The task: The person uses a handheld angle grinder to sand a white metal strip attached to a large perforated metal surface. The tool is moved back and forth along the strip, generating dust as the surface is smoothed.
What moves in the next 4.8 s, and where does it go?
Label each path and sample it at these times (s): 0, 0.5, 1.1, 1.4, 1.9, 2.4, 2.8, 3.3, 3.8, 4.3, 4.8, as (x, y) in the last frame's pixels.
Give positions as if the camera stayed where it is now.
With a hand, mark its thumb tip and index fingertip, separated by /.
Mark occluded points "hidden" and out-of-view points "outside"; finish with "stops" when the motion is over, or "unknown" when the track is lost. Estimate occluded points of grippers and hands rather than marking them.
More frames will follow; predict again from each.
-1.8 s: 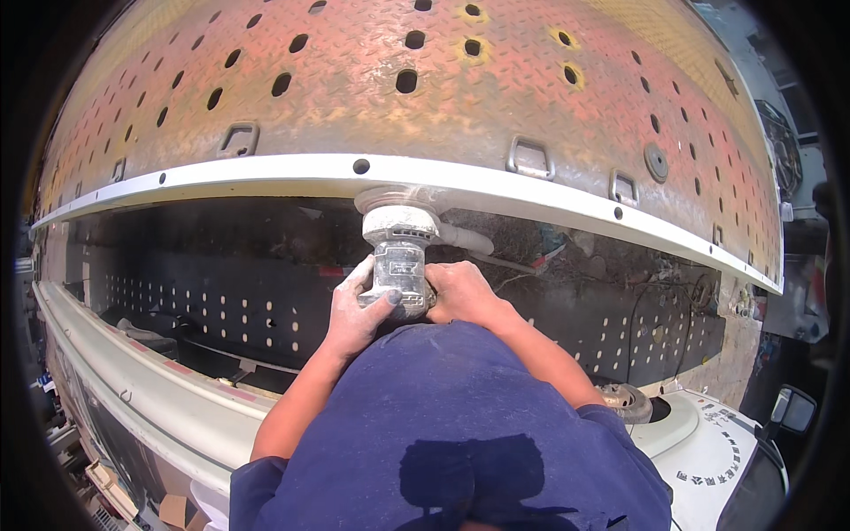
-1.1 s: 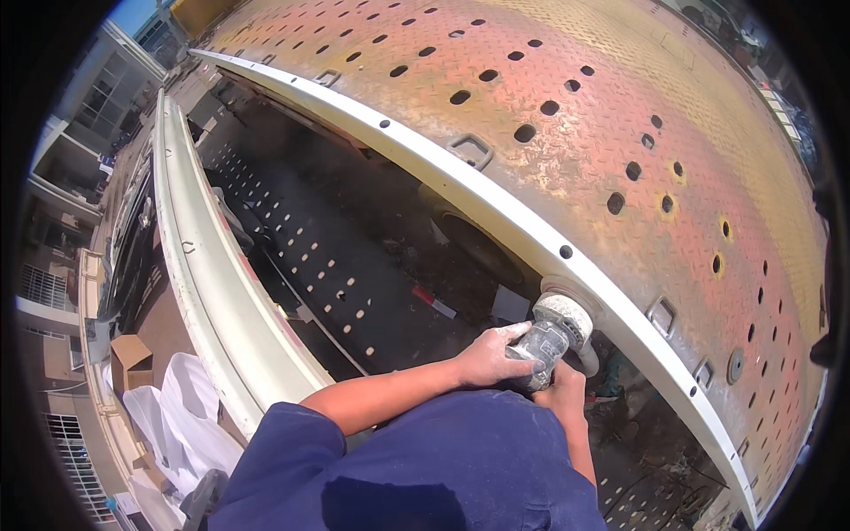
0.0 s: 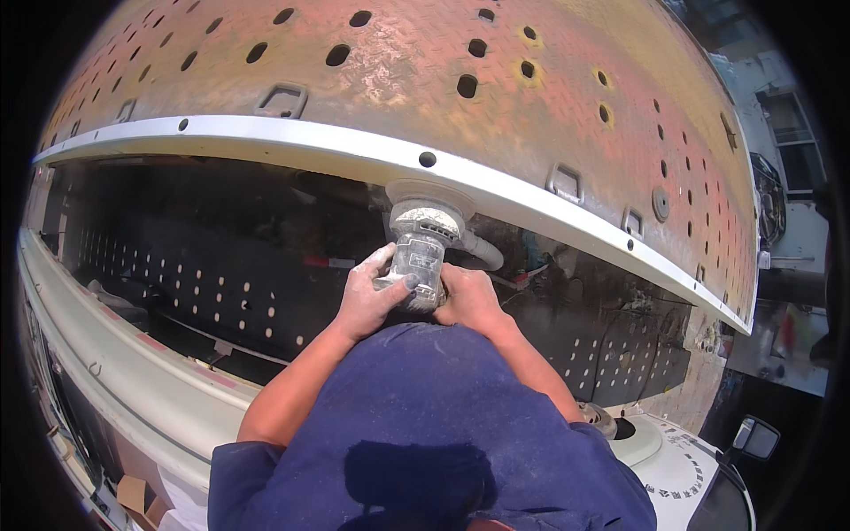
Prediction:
dusty gray handheld power sander: (421, 247) (416, 243) (385, 238) (420, 247) (477, 264) (420, 246) (378, 234) (445, 252) (492, 267) (423, 240) (411, 236)
left hand: (415, 282)/(399, 245) (407, 279)/(396, 239) (374, 267)/(377, 244) (412, 278)/(410, 258) (473, 298)/(469, 268) (412, 279)/(410, 255) (369, 266)/(368, 247) (439, 279)/(439, 264) (491, 289)/(483, 263) (424, 263)/(419, 230) (415, 263)/(407, 224)
right hand: (437, 301)/(438, 282) (430, 298)/(432, 282) (412, 291)/(413, 274) (441, 300)/(441, 283) (482, 313)/(490, 296) (437, 301)/(442, 285) (404, 291)/(406, 276) (458, 305)/(462, 291) (486, 311)/(502, 302) (439, 274)/(439, 256) (429, 272)/(432, 257)

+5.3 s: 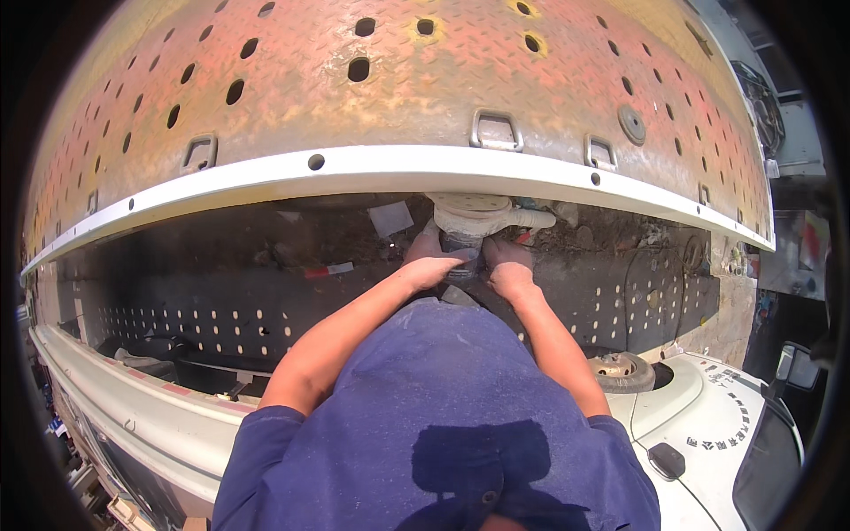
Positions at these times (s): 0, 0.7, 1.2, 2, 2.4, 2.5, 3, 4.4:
dusty gray handheld power sander: (465, 231) (347, 235) (451, 236) (402, 238) (397, 236) (412, 238) (382, 237) (349, 235)
left hand: (469, 252)/(456, 220) (359, 255)/(351, 230) (455, 259)/(448, 247) (404, 298)/(377, 243) (401, 296)/(366, 239) (412, 293)/(382, 241) (381, 279)/(353, 241) (343, 277)/(320, 245)
right hand: (485, 266)/(484, 247) (392, 270)/(386, 249) (477, 283)/(487, 271) (434, 280)/(436, 268) (427, 283)/(427, 268) (436, 285)/(437, 270) (415, 282)/(409, 261) (378, 282)/(378, 266)

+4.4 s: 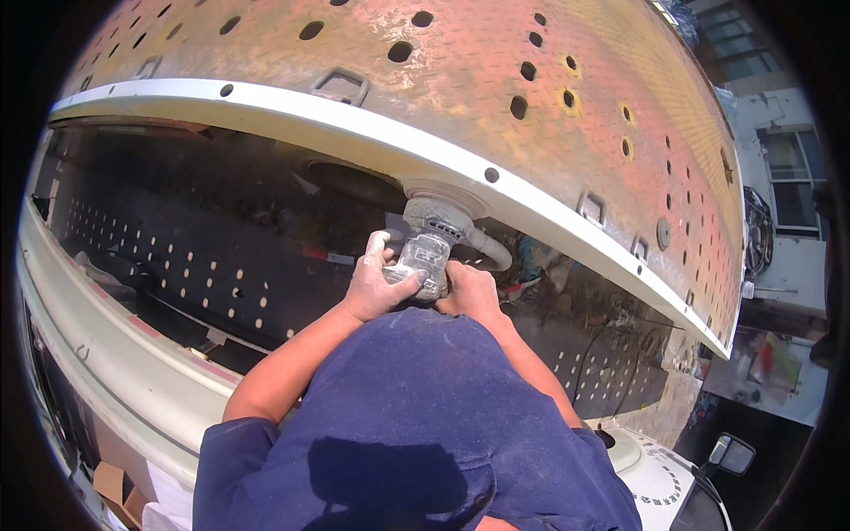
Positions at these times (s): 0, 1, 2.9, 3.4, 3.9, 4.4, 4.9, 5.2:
dusty gray handheld power sander: (432, 240) (452, 243) (488, 260) (489, 260) (461, 250) (460, 252) (495, 265) (525, 278)
left hand: (420, 278)/(397, 238) (431, 260)/(403, 234) (479, 279)/(460, 251) (479, 279)/(457, 250) (441, 267)/(426, 243) (444, 267)/(430, 242) (487, 285)/(474, 256) (520, 296)/(506, 270)
right hand: (439, 292)/(445, 278) (440, 308)/(453, 279) (476, 309)/(483, 292) (478, 311)/(485, 290) (457, 306)/(467, 285) (457, 307)/(467, 288) (491, 312)/(500, 298) (515, 319)/(523, 305)

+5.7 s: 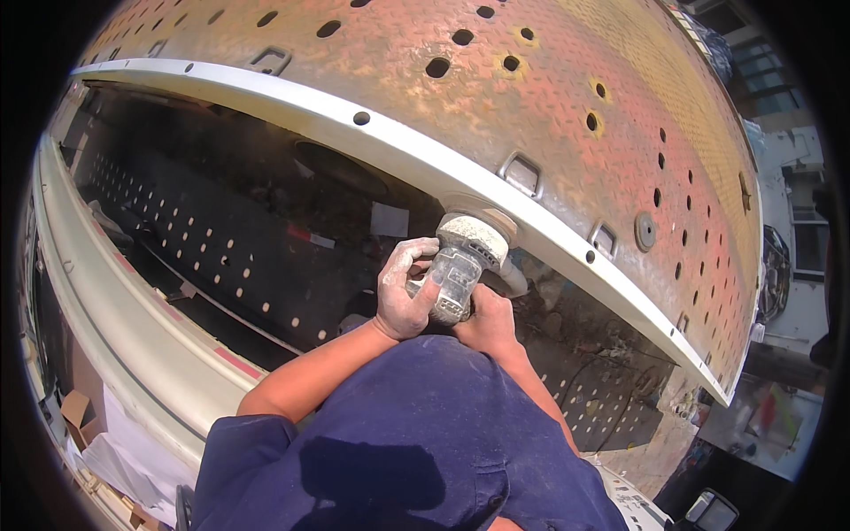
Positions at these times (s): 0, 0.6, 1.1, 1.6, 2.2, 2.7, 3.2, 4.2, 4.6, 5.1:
dusty gray handheld power sander: (462, 259) (397, 229) (399, 231) (407, 234) (414, 238) (403, 232) (399, 229) (424, 241) (449, 258) (409, 238)
left hand: (440, 275)/(434, 249) (367, 242)/(363, 215) (371, 240)/(366, 215) (380, 243)/(370, 211) (390, 250)/(371, 210) (373, 242)/(356, 204) (366, 238)/(352, 201) (404, 259)/(409, 247) (428, 274)/(433, 260) (387, 255)/(394, 236)
right hand: (451, 309)/(462, 297) (399, 288)/(408, 269) (398, 290)/(409, 270) (401, 291)/(413, 272) (407, 295)/(417, 274) (397, 289)/(409, 270) (392, 286)/(406, 268) (422, 293)/(432, 280) (444, 305)/(454, 290) (415, 289)/(424, 276)

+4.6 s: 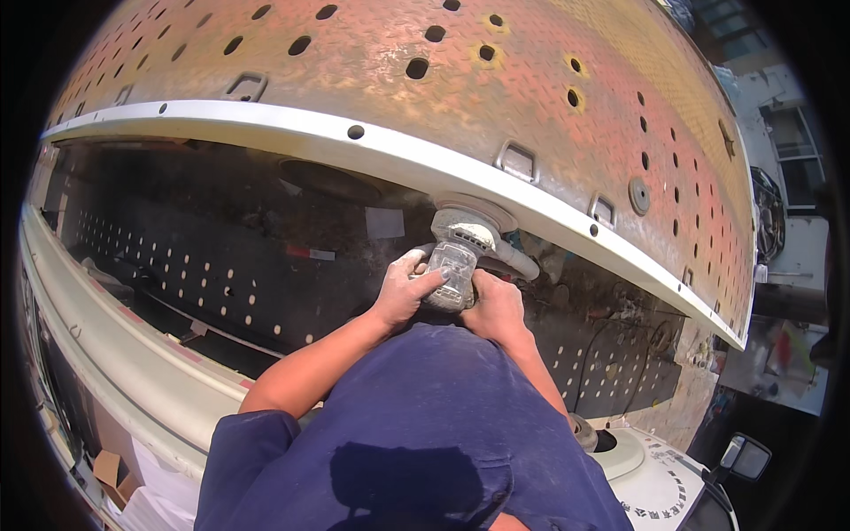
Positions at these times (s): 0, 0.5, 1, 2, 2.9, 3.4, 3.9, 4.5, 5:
dusty gray handheld power sander: (458, 252) (416, 240) (366, 227) (512, 272) (477, 259) (521, 276) (494, 262) (525, 275) (557, 289)
left hand: (442, 272)/(443, 257) (398, 260)/(401, 240) (348, 243)/(356, 230) (510, 293)/(499, 272) (475, 281)/(450, 250) (526, 300)/(495, 261) (498, 285)/(460, 248) (525, 298)/(491, 258) (560, 306)/(534, 280)
right hand: (461, 298)/(467, 283) (430, 288)/(436, 274) (395, 281)/(394, 264) (519, 318)/(521, 304) (491, 308)/(494, 295) (525, 325)/(526, 307) (505, 313)/(507, 299) (535, 321)/(535, 308) (564, 331)/(567, 318)

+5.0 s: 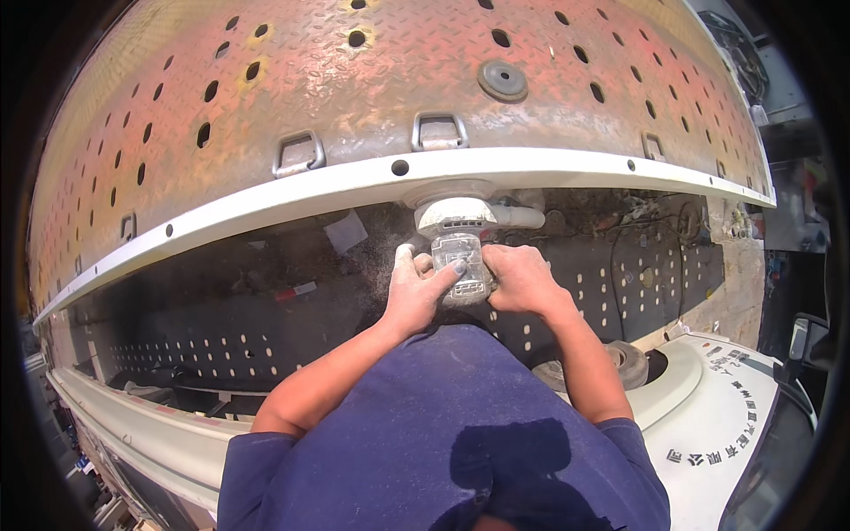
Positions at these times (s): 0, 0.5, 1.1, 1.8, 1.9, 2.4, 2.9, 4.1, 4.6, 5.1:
dusty gray handheld power sander: (456, 242) (403, 249) (473, 237) (301, 265) (271, 267) (222, 276) (225, 275) (216, 278) (241, 272) (226, 273)
left hand: (454, 263)/(427, 244) (395, 262)/(384, 248) (468, 247)/(455, 234) (250, 292)/(277, 272) (226, 311)/(253, 280) (196, 319)/(211, 293) (197, 311)/(213, 293) (197, 304)/(203, 295) (215, 287)/(235, 288) (204, 290)/(215, 290)
right hand: (492, 284)/(490, 267) (454, 291)/(447, 270) (510, 281)/(506, 263) (340, 301)/(340, 285) (311, 306)/(311, 289) (251, 320)/(254, 296) (259, 329)/(261, 304) (241, 324)/(249, 307) (267, 307)/(277, 293) (247, 306)/(251, 286)

